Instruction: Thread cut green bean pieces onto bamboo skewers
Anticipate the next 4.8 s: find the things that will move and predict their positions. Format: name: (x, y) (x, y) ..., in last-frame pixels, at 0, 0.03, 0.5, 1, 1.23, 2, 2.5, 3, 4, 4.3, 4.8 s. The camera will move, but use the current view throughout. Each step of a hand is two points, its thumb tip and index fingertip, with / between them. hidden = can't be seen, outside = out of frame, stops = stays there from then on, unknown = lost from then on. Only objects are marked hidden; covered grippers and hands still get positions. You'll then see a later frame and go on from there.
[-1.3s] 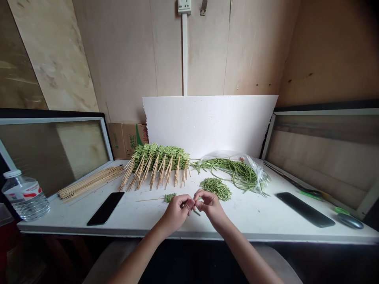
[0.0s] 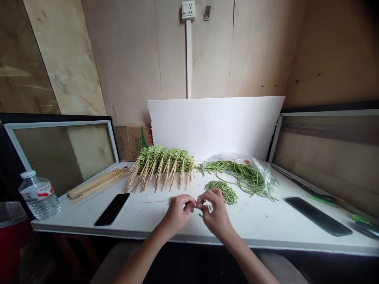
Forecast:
left hand: (195, 201)/(196, 209) (195, 202)/(196, 210) (193, 195)/(194, 202) (193, 198)/(197, 201) (194, 200)/(199, 199) (200, 207)/(200, 207) (197, 214)/(202, 218) (198, 207)/(202, 209) (195, 197)/(198, 200) (197, 202)/(198, 201) (202, 209)/(200, 202)
right hand: (203, 204)/(197, 205) (203, 205)/(198, 205) (206, 195)/(207, 198) (217, 195)/(223, 205) (212, 192)/(212, 203) (200, 208)/(201, 206) (205, 211)/(199, 216) (204, 203)/(202, 209) (216, 197)/(219, 203) (221, 199)/(227, 209) (203, 204)/(202, 206)

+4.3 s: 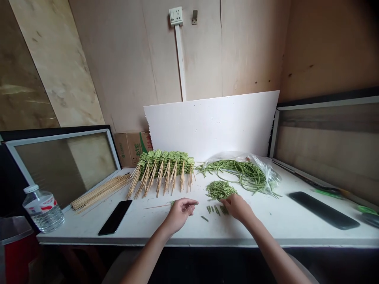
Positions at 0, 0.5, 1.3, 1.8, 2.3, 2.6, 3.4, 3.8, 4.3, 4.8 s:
left hand: (197, 205)/(198, 203) (203, 211)/(201, 204) (192, 211)/(200, 215) (193, 210)/(201, 214) (197, 208)/(201, 215) (198, 206)/(198, 213) (198, 208)/(197, 205) (203, 212)/(200, 204) (196, 204)/(197, 203) (193, 205)/(197, 215)
right hand: (222, 199)/(229, 210) (203, 206)/(202, 208) (206, 210)/(199, 212) (202, 210)/(200, 213) (204, 207)/(200, 211) (201, 203)/(202, 207) (220, 194)/(224, 205) (200, 205)/(201, 210) (198, 206)/(199, 204) (203, 208)/(197, 212)

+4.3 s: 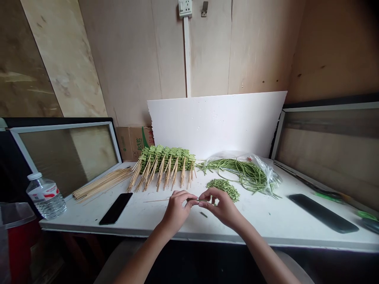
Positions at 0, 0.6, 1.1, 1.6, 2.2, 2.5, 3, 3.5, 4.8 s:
bamboo skewer with green bean pieces: (168, 200) (168, 200) (168, 200) (168, 200) (171, 199) (175, 190) (190, 187) (191, 189) (189, 190)
cut green bean piece: (198, 202) (196, 205) (184, 199) (194, 203) (203, 191) (208, 186) (215, 180) stops
left hand: (197, 200)/(198, 199) (194, 201)/(197, 210) (186, 188)/(187, 194) (193, 196)/(192, 196) (159, 199)/(160, 201) (158, 194)/(164, 194) (170, 189)/(174, 191) (172, 189)/(175, 192) (171, 191)/(177, 194)
right hand: (199, 202)/(200, 200) (204, 204)/(198, 208) (207, 200)/(208, 203) (197, 200)/(195, 204) (206, 192)/(206, 197) (210, 188)/(208, 189) (217, 182)/(212, 183) stops

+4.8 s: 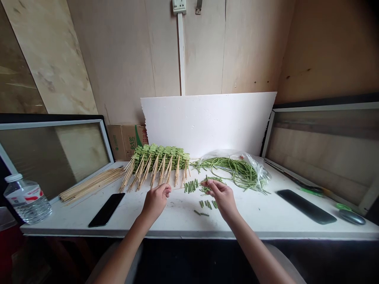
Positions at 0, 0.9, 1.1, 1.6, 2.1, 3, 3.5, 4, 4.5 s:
cut green bean piece: (207, 180) (207, 179) (205, 180) (203, 182) (206, 179) (202, 181) (201, 182) (199, 183) (202, 179)
left hand: (165, 190)/(170, 192) (166, 193)/(172, 193) (164, 192)/(170, 191) (163, 192)/(170, 193) (174, 191)/(176, 192) (168, 193)/(175, 195) stops
right hand: (210, 181)/(205, 182) (208, 181)/(205, 181) (207, 182)/(204, 183) (205, 184)/(201, 184) (208, 180)/(205, 183) (204, 184)/(201, 184) stops

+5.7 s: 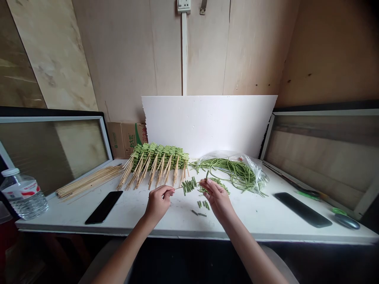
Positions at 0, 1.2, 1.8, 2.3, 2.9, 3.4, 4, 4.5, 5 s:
cut green bean piece: (207, 176) (204, 178) (207, 199) hidden hidden hidden hidden hidden hidden
cut green bean piece: hidden hidden hidden (216, 206) (212, 192) (208, 180) (207, 181) stops
right hand: (209, 180)/(204, 180) (205, 183)/(202, 182) (205, 195)/(209, 197) (220, 207)/(219, 208) (212, 193)/(212, 194) (212, 180)/(208, 182) (210, 181)/(207, 182) (209, 183)/(208, 183) (206, 183)/(204, 184)

